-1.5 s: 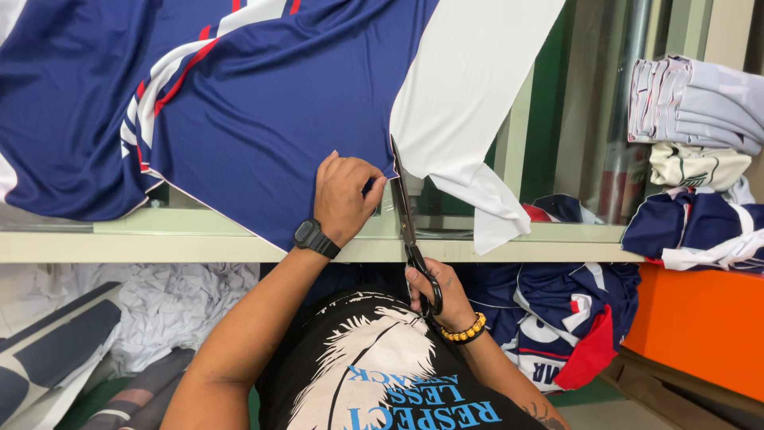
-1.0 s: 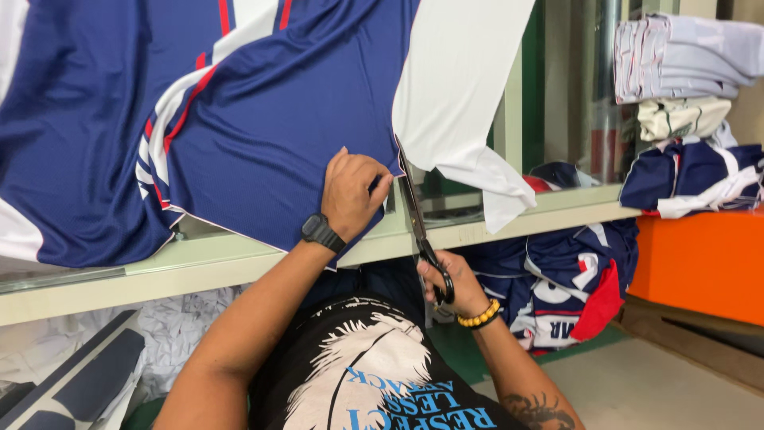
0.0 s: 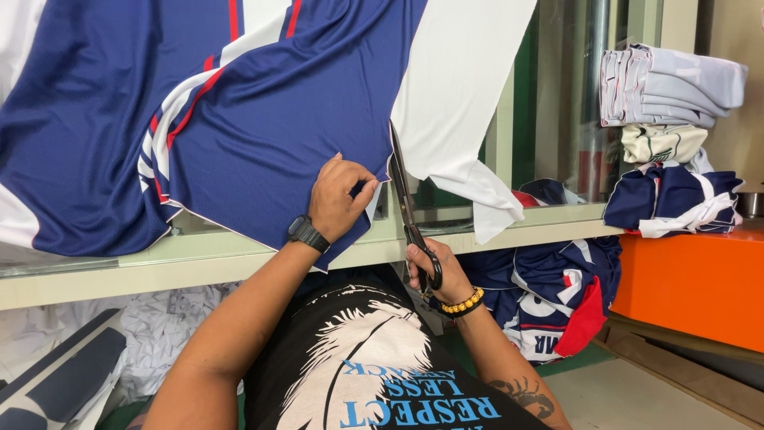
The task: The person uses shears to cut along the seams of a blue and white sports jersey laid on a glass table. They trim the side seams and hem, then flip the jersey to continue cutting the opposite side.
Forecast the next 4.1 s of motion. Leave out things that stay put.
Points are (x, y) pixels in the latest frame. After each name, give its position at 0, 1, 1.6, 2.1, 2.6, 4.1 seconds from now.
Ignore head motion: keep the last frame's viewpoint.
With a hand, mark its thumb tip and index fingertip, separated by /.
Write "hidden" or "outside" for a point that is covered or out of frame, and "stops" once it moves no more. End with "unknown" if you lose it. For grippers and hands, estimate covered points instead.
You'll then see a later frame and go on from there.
black-handled shears: (408, 217) (404, 218) (404, 206) (415, 197) (417, 199) (404, 195)
blue and white jersey fabric: (197, 125) (177, 101) (158, 77) (153, 75) (148, 73) (134, 72)
left hand: (373, 182)/(368, 183) (378, 167)/(373, 169) (371, 151)/(368, 150) unknown
right hand: (409, 246)/(410, 260) (397, 249)/(399, 265) (400, 237)/(391, 254) (409, 222)/(395, 243) (405, 223)/(398, 246) (389, 219)/(384, 241)

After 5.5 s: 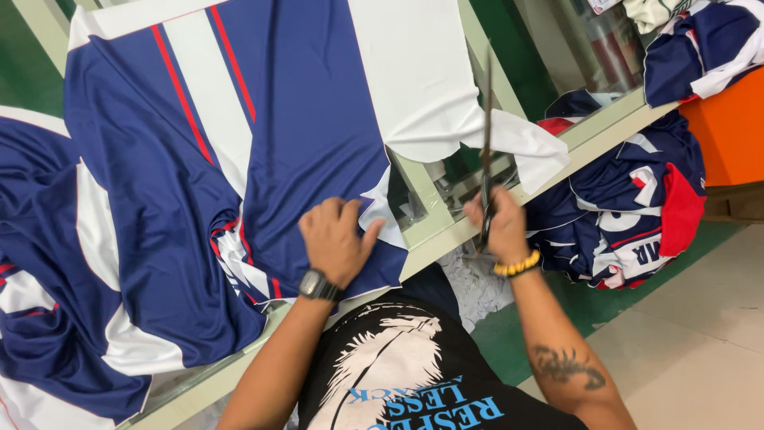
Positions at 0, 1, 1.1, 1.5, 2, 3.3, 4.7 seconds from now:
black-handled shears: (486, 167) (357, 196) (351, 194) (444, 193) (364, 241) (414, 248) (397, 224)
blue and white jersey fabric: (191, 203) (144, 255) stops
left hand: (376, 223)/(355, 203) (342, 175)/(373, 184) (319, 167)/(355, 179) (436, 166)/(458, 192) (340, 219)/(381, 229) (358, 235)/(334, 202) (358, 233)/(336, 202)
right hand: (465, 205)/(478, 199) (390, 267)/(398, 244) (401, 269)/(395, 244) (270, 419)/(224, 393) (397, 296)/(393, 290) (423, 284)/(424, 291) (399, 250)/(400, 261)

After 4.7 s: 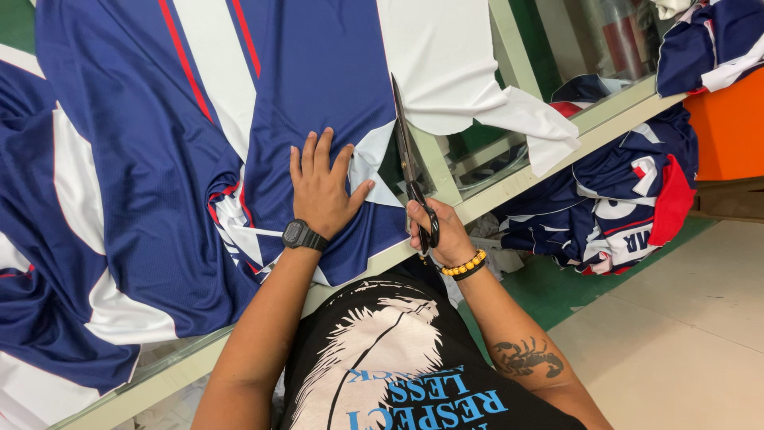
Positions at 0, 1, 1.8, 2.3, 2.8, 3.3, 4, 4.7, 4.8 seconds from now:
black-handled shears: (411, 177) (411, 175) (407, 138) (406, 135) (404, 134) (404, 132) (400, 110) (397, 84) (396, 88)
left hand: (369, 183)/(349, 147) (364, 118)/(333, 77) stops
right hand: (412, 203)/(410, 217) (410, 198)/(412, 215) (412, 164)/(407, 187) (412, 161)/(406, 183) (410, 159)/(405, 182) (407, 154)/(404, 177) (400, 130)/(401, 156) (393, 100)/(396, 129) (390, 103)/(396, 130)

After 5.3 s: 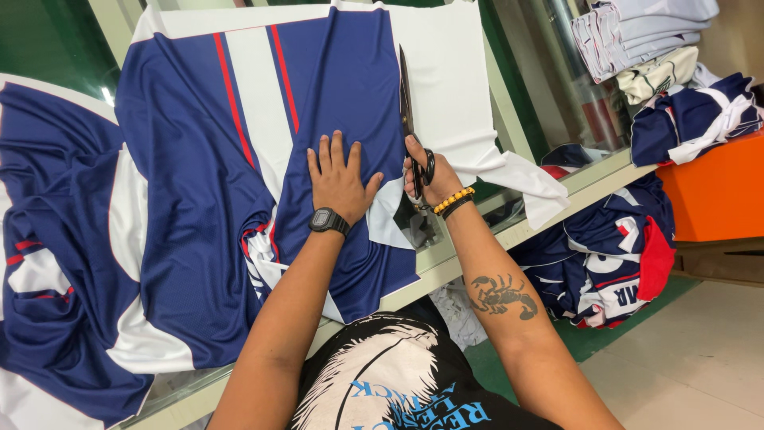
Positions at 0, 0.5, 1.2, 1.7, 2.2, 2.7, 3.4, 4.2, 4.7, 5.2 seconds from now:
black-handled shears: (409, 127) (407, 116) (405, 108) (404, 84) (402, 89) (402, 68) (402, 65) (506, 248) (588, 220) (441, 151)
white fabric offcut: (456, 110) (456, 110) (456, 110) (456, 110) (456, 110) (456, 110) (456, 110) (533, 86) (583, 169) outside
left hand: (379, 176)/(355, 143) (380, 176)/(354, 142) (378, 175)/(352, 140) (375, 125)/(346, 86) (373, 129)/(345, 93) (373, 129)/(345, 92) (374, 127)/(346, 91) (445, 116)/(423, 70) (508, 221)/(503, 191) outside
right hand: (407, 132)/(405, 163) (404, 120)/(403, 152) (394, 107)/(400, 137) (397, 81)/(398, 118) (391, 85)/(396, 117) (392, 53)/(395, 96) (391, 48)/(392, 92) (478, 280)/(489, 277) (554, 254)/(566, 247) (447, 193)/(453, 170)

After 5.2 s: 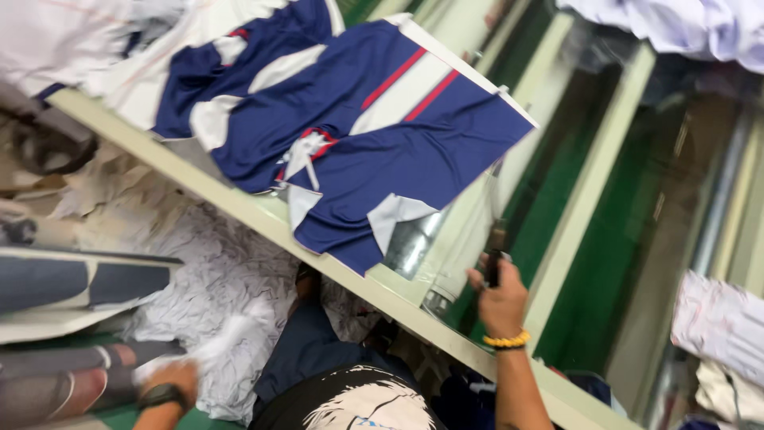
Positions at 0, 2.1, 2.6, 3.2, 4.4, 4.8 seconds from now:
black-handled shears: (495, 236) hidden (676, 210) (506, 185) (393, 290) (394, 309)
blue and white jersey fabric: (316, 125) (399, 112) (403, 88) (386, 94) stops
right hand: (471, 270)/(491, 260) outside (620, 223)/(658, 214) (488, 205)/(516, 203) (340, 311)/(348, 309) (365, 326)/(357, 339)

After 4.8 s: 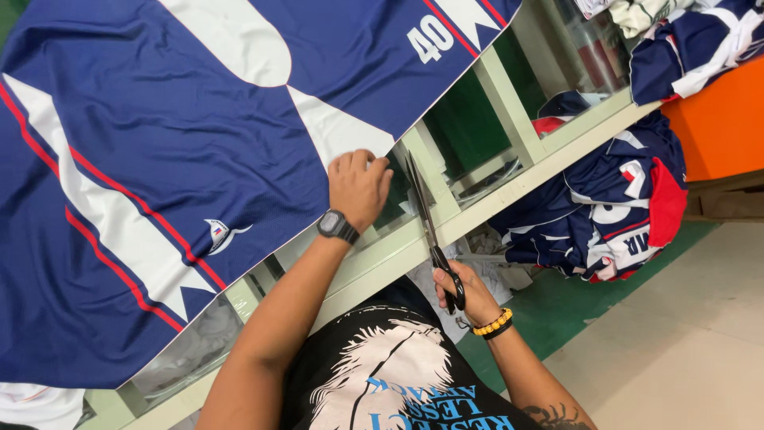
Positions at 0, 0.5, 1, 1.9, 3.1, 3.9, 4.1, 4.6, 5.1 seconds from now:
black-handled shears: (431, 236) (422, 225) (419, 224) (419, 224) (438, 190) (449, 164) (447, 161) (441, 162) (439, 159)
left hand: (389, 174)/(384, 167) (373, 170)/(371, 162) (375, 171)/(372, 162) (375, 168)/(373, 161) (369, 167)/(359, 151) (387, 171)/(361, 146) stops
right hand: (435, 270)/(436, 279) (425, 254)/(428, 268) (423, 249)/(426, 264) (419, 248)/(422, 260) (465, 213)/(472, 225) (474, 182)/(483, 188) (476, 179)/(485, 185) (468, 184)/(477, 186) (468, 180)/(479, 182)

